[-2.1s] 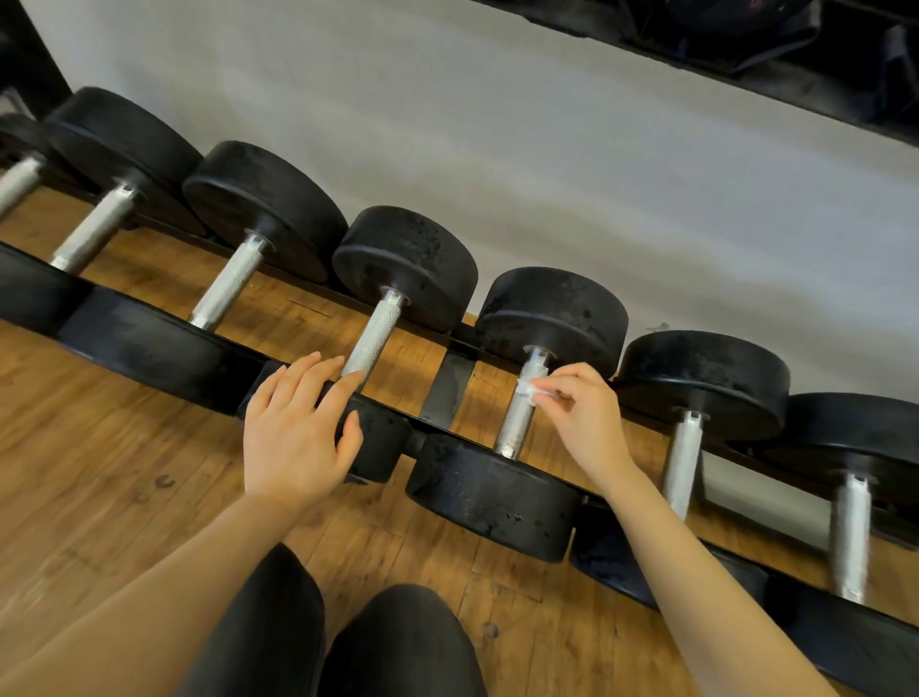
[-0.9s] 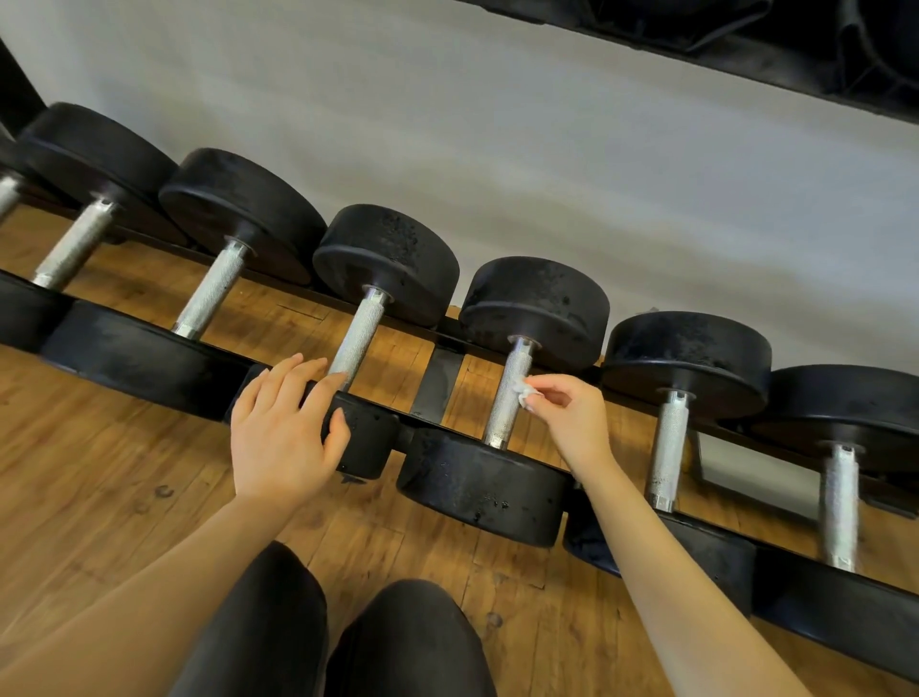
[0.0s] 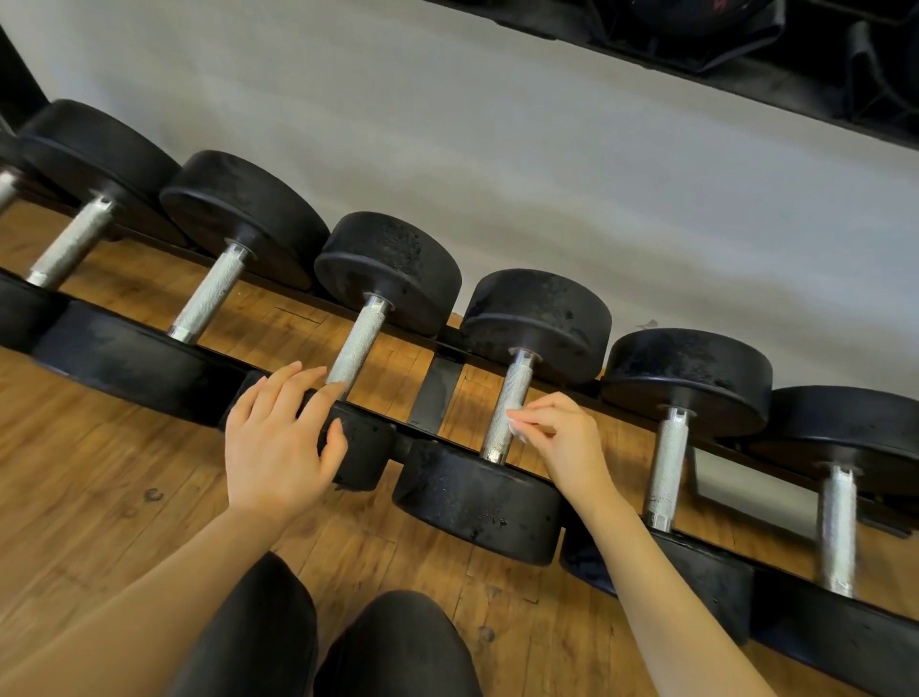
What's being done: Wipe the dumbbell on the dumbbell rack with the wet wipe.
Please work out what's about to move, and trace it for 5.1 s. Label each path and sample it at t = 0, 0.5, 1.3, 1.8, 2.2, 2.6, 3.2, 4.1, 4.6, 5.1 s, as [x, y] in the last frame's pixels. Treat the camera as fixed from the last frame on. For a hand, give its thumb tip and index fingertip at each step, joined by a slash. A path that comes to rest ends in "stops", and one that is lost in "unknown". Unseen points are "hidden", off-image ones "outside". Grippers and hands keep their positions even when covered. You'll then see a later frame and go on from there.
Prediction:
small white wet wipe: [514, 427] [520, 410] [507, 428] [513, 408] [502, 411] [482, 434] [490, 432] [479, 448] [488, 434] [502, 450]
right hand: [512, 424]/[507, 411] [521, 405]/[516, 394] [511, 430]/[502, 417] [516, 413]/[511, 394] [506, 425]/[498, 409] [483, 441]/[478, 432] [500, 441]/[491, 434] [484, 456]/[475, 455] [494, 450]/[484, 444] [500, 453]/[494, 446]

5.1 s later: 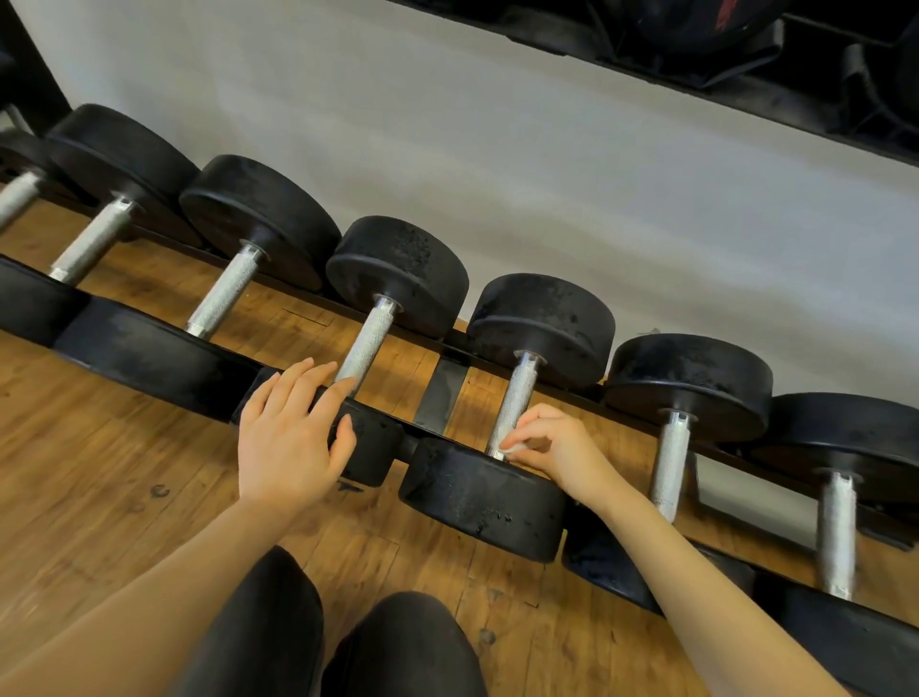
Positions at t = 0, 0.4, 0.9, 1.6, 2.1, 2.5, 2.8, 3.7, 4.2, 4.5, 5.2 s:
small white wet wipe: [507, 450] [505, 457] [505, 457] [493, 406] [382, 347] [371, 316] [379, 319] [384, 307] [369, 307] [363, 316] [363, 319]
left hand: [344, 410]/[341, 383] [342, 410]/[340, 382] [343, 410]/[340, 382] [344, 411]/[342, 384] [323, 395]/[324, 361] [206, 346]/[210, 313] [214, 358]/[213, 322] [211, 338]/[202, 316] [211, 343]/[207, 324] [211, 356]/[210, 329] [212, 350]/[210, 335]
right hand: [505, 453]/[499, 446] [504, 460]/[500, 452] [504, 458]/[501, 451] [492, 418]/[487, 406] [381, 356]/[377, 347] [375, 320]/[376, 310] [384, 323]/[382, 314] [390, 310]/[391, 302] [372, 311]/[374, 302] [368, 334]/[366, 312] [393, 351]/[366, 317]

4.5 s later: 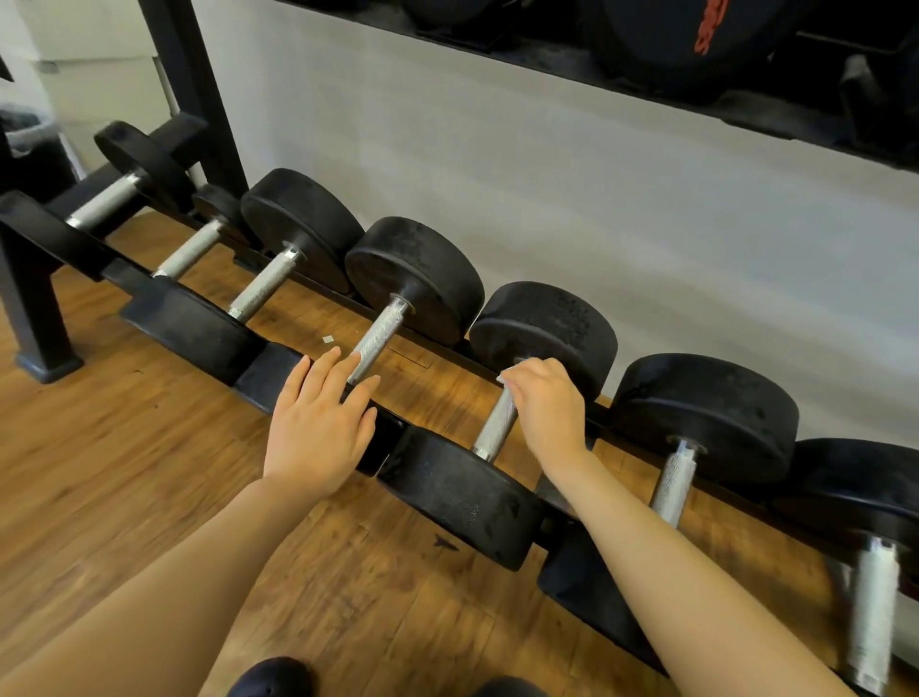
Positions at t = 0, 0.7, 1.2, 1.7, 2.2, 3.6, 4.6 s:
small white wet wipe: [503, 379] [502, 382] [505, 382] [505, 384] [504, 380] [494, 405] [489, 417]
left hand: [366, 409]/[366, 382] [369, 404]/[365, 388] [370, 407]/[365, 395] stops
right hand: [507, 399]/[506, 375] [529, 418]/[507, 381] [510, 396]/[503, 377] [512, 402]/[506, 381] [511, 396]/[508, 377] [502, 414]/[490, 397] [498, 432]/[488, 413]

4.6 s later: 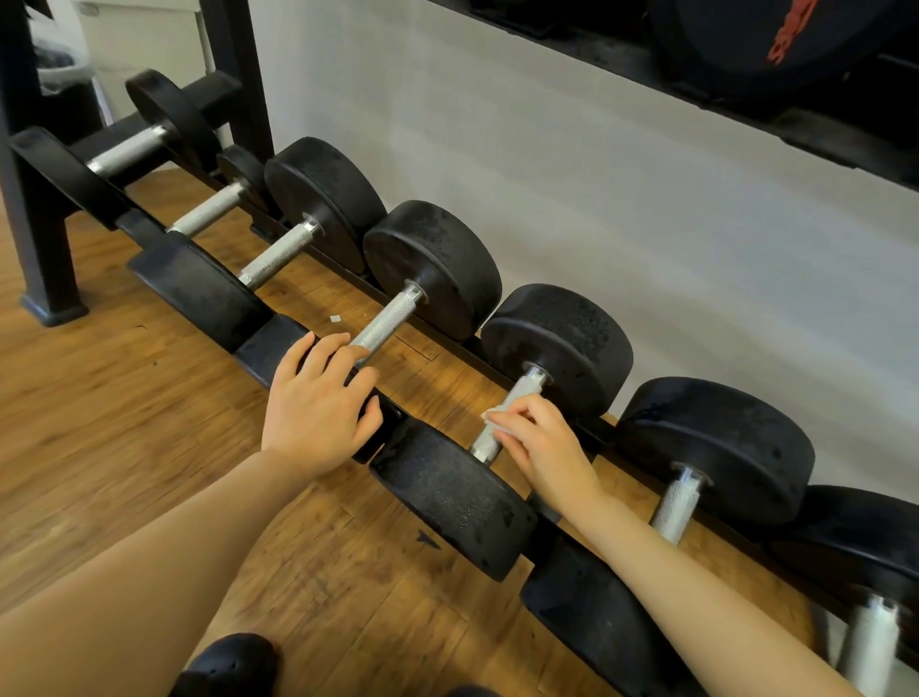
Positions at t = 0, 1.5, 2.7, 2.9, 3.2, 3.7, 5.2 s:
small white wet wipe: [491, 418] [511, 422] [479, 453] [493, 436] [480, 449] [477, 438] [472, 443]
right hand: [498, 435]/[490, 414] [513, 432]/[504, 407] [482, 460]/[470, 438] [495, 443]/[486, 420] [483, 455]/[472, 431] [479, 441]/[473, 431] [474, 450]/[464, 438]

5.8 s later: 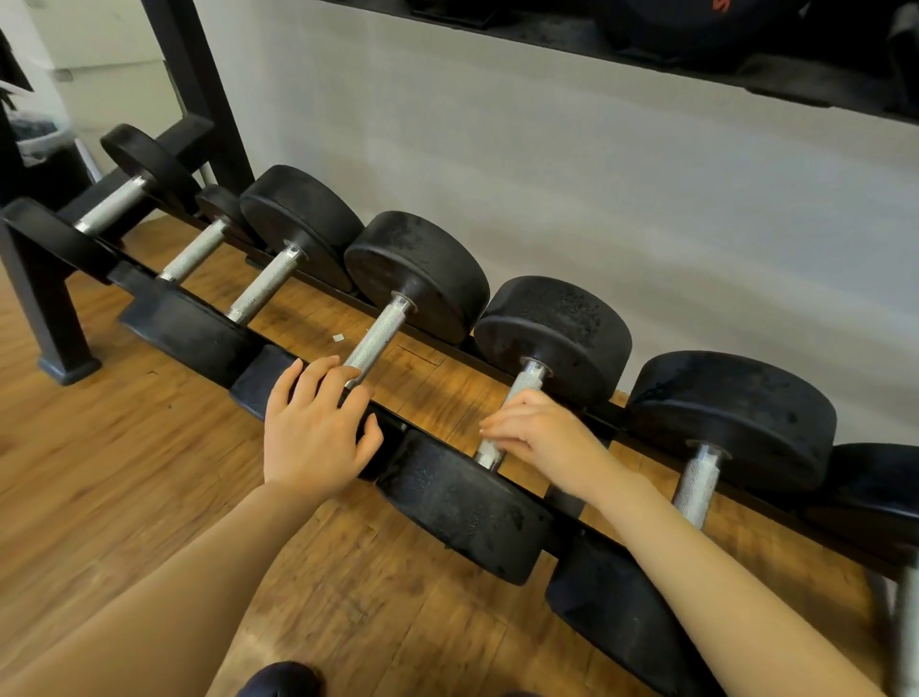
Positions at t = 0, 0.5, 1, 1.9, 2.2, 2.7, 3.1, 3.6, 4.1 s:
small white wet wipe: [497, 420] [512, 398] [515, 394] [407, 336] [396, 332] [389, 304] [383, 316] [383, 313] hidden
left hand: [365, 409]/[356, 398] [368, 409]/[356, 399] [367, 408]/[357, 398] [317, 369]/[318, 348] [303, 370]/[306, 347] [296, 375]/[304, 350] stops
right hand: [495, 442]/[478, 427] [520, 419]/[506, 399] [521, 414]/[511, 394] [403, 327]/[398, 312] [393, 326]/[390, 312] [385, 317]/[387, 309] [393, 353]/[382, 318] [395, 344]/[383, 313] [385, 328]/[375, 307]

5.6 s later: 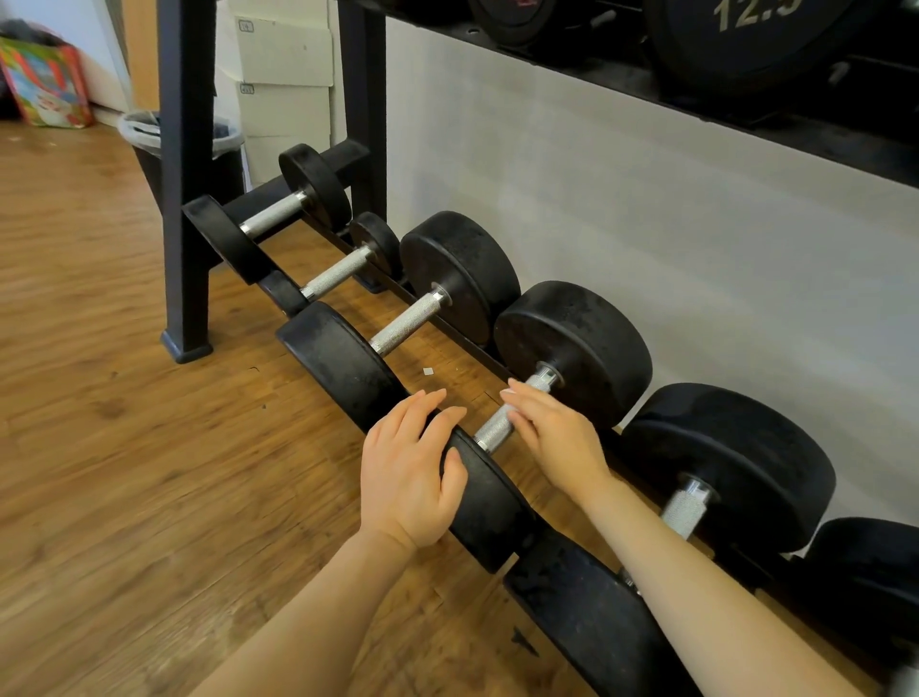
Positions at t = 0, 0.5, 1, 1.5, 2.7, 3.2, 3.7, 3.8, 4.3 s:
small white wet wipe: [507, 395] [520, 393] [515, 397] [528, 415] [505, 425] [488, 435] [481, 433] [490, 428] hidden
right hand: [511, 411]/[502, 390] [518, 413]/[517, 393] [517, 417]/[509, 401] [524, 421]/[521, 399] [508, 438]/[498, 410] [495, 447]/[483, 430] [487, 439]/[474, 419] [494, 433]/[485, 408] [475, 444]/[455, 433]

